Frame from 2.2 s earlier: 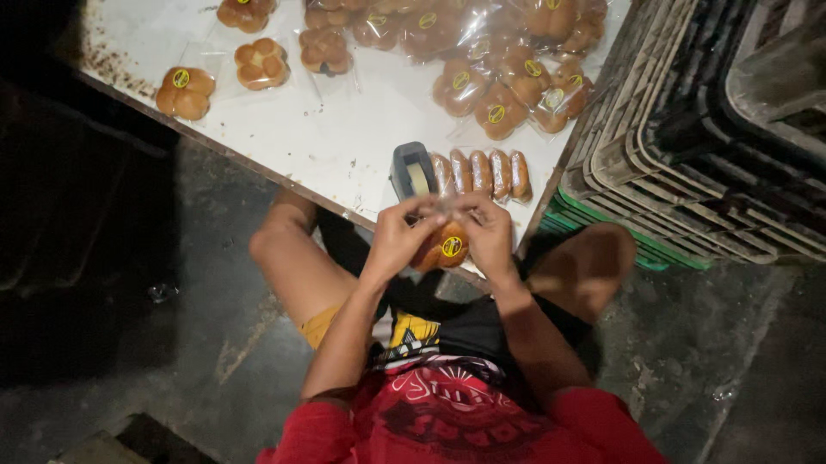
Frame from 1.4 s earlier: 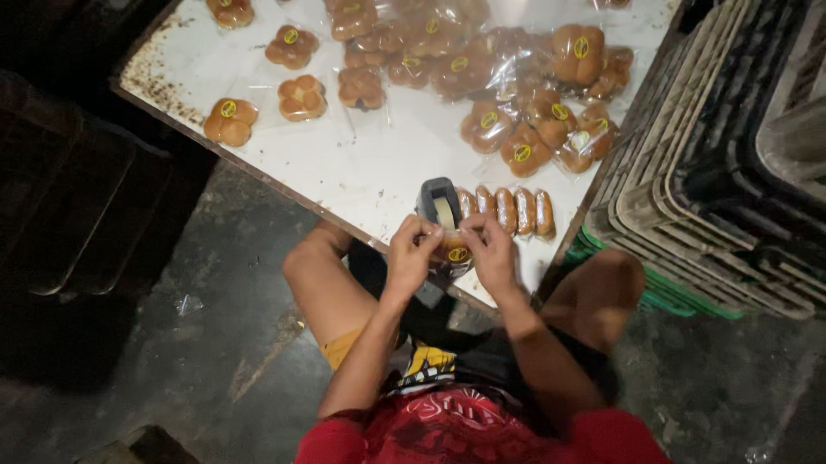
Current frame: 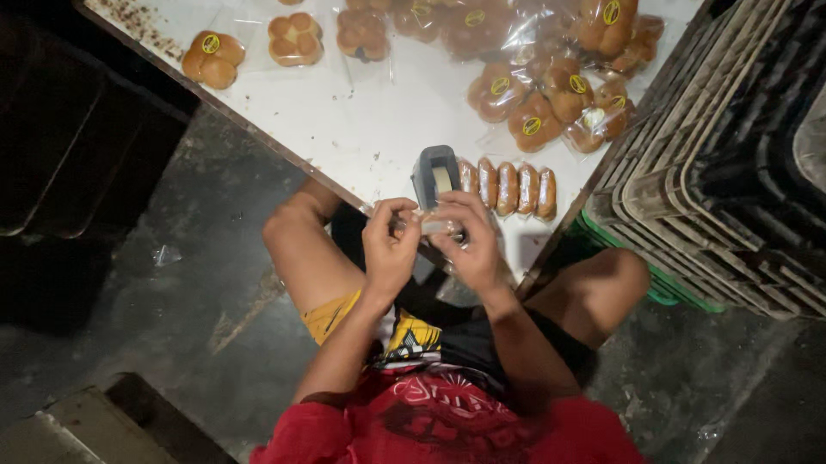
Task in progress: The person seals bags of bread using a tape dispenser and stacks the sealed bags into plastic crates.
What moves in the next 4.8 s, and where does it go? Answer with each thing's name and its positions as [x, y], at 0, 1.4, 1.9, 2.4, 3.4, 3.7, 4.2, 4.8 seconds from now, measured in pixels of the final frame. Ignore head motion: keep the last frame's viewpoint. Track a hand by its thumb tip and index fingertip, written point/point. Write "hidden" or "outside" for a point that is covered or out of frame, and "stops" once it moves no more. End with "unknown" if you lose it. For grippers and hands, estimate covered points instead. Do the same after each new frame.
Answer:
bunch of sealed bagged buns: [518, 188] [516, 176] [625, 174] outside hidden hidden hidden hidden
bagged flower-shaped bun with yellow sticker: [568, 88] [568, 88] [568, 88] [568, 88] [568, 88] [568, 88] [463, 201] [507, 246]
left hand: [411, 217]/[410, 207] [513, 214]/[507, 138] [541, 183]/[551, 103] outside outside [451, 144]/[455, 140] [485, 218]/[467, 173] [441, 215]/[478, 194]
right hand: [438, 227]/[446, 213] [518, 210]/[520, 144] [605, 212]/[654, 154] unknown

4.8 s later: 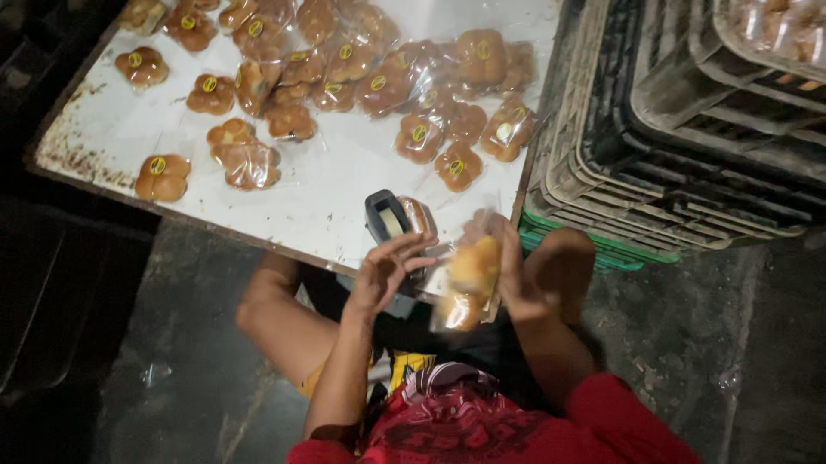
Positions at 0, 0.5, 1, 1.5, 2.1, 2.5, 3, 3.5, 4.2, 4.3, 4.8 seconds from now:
bagged flower-shaped bun with yellow sticker: [470, 277] [426, 292] [410, 286] [420, 289] [413, 287] [410, 278] [374, 273] [376, 272] [427, 222] [438, 198] [431, 204]
bagged flower-shaped bun with yellow sticker: [457, 166] [457, 166] [457, 166] [457, 166] [457, 166] [457, 166] [457, 166] [457, 166] [457, 166] [457, 166] [444, 202]
left hand: [389, 262]/[421, 236] [411, 261]/[418, 265] [382, 250]/[394, 245] [402, 249]/[407, 243] [406, 266]/[395, 251] [396, 258]/[392, 260] [357, 266]/[351, 263] [359, 268]/[356, 263] [427, 225]/[413, 207] [440, 199]/[419, 178] [463, 225]/[438, 185]
right hand: [485, 215]/[478, 235] [444, 229]/[442, 252] [418, 269]/[416, 261] [425, 251]/[419, 250] [418, 259]/[414, 255] [415, 260]/[414, 257] [419, 252]/[421, 255] [419, 286]/[425, 279] [441, 194]/[444, 173] [458, 185]/[450, 158] [495, 205]/[477, 196]

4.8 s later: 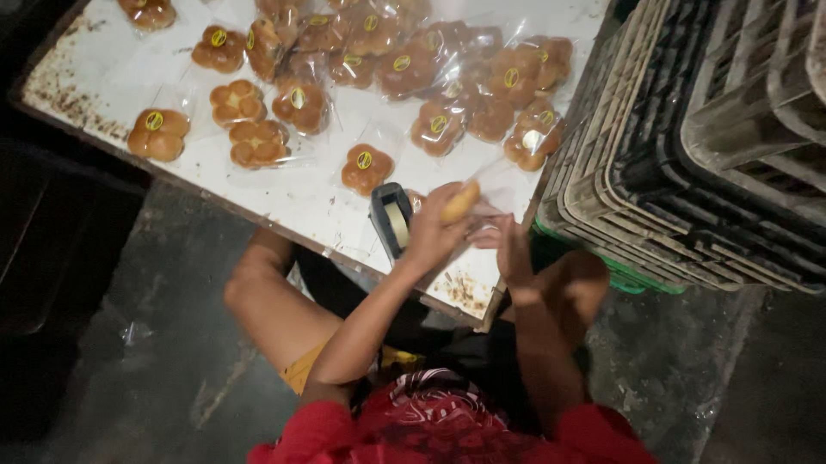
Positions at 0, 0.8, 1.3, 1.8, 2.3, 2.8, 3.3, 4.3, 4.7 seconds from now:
bagged flower-shaped bun with yellow sticker: [460, 204] [424, 297] [413, 284] [419, 282] [421, 281] [424, 263] [374, 263] [400, 266] [478, 205]
left hand: [478, 233]/[457, 186] [414, 265]/[422, 267] [399, 243]/[407, 246] [413, 246]/[415, 237] [417, 253]/[405, 235] [412, 248]/[408, 246] [360, 255]/[345, 237] [388, 258]/[380, 245] [395, 184]/[390, 175]
right hand: [511, 213]/[493, 201] [453, 249]/[449, 259] [430, 263]/[422, 258] [435, 252]/[435, 246] [434, 249]/[428, 240] [432, 247]/[432, 246] [417, 257]/[419, 257] [411, 272]/[413, 245] [475, 205]/[485, 180]

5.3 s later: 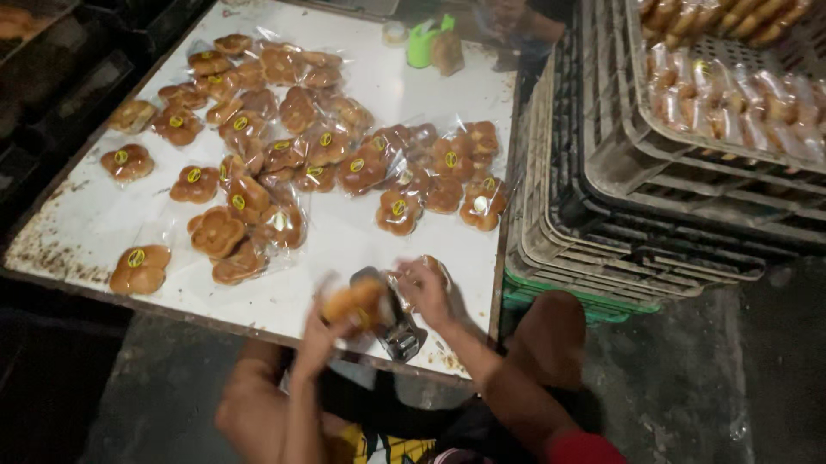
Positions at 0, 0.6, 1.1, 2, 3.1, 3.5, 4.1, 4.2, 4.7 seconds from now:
bagged flower-shaped bun with yellow sticker: [354, 305] [369, 362] [356, 363] [405, 361] [381, 349] [379, 343] [347, 349] stops
left hand: [353, 314]/[338, 282] [339, 338]/[359, 335] [334, 346]/[353, 342] [379, 334]/[389, 326] [380, 328]/[368, 313] [378, 330]/[370, 323] [337, 351]/[328, 343] [329, 348]/[322, 343] [329, 345]/[323, 340]
right hand: [407, 280]/[408, 271] [379, 228]/[380, 206] outside [408, 340]/[401, 329] [396, 321]/[393, 317] [396, 325]/[396, 322] [393, 332]/[396, 330] [394, 338]/[399, 337] [403, 354]/[414, 355]

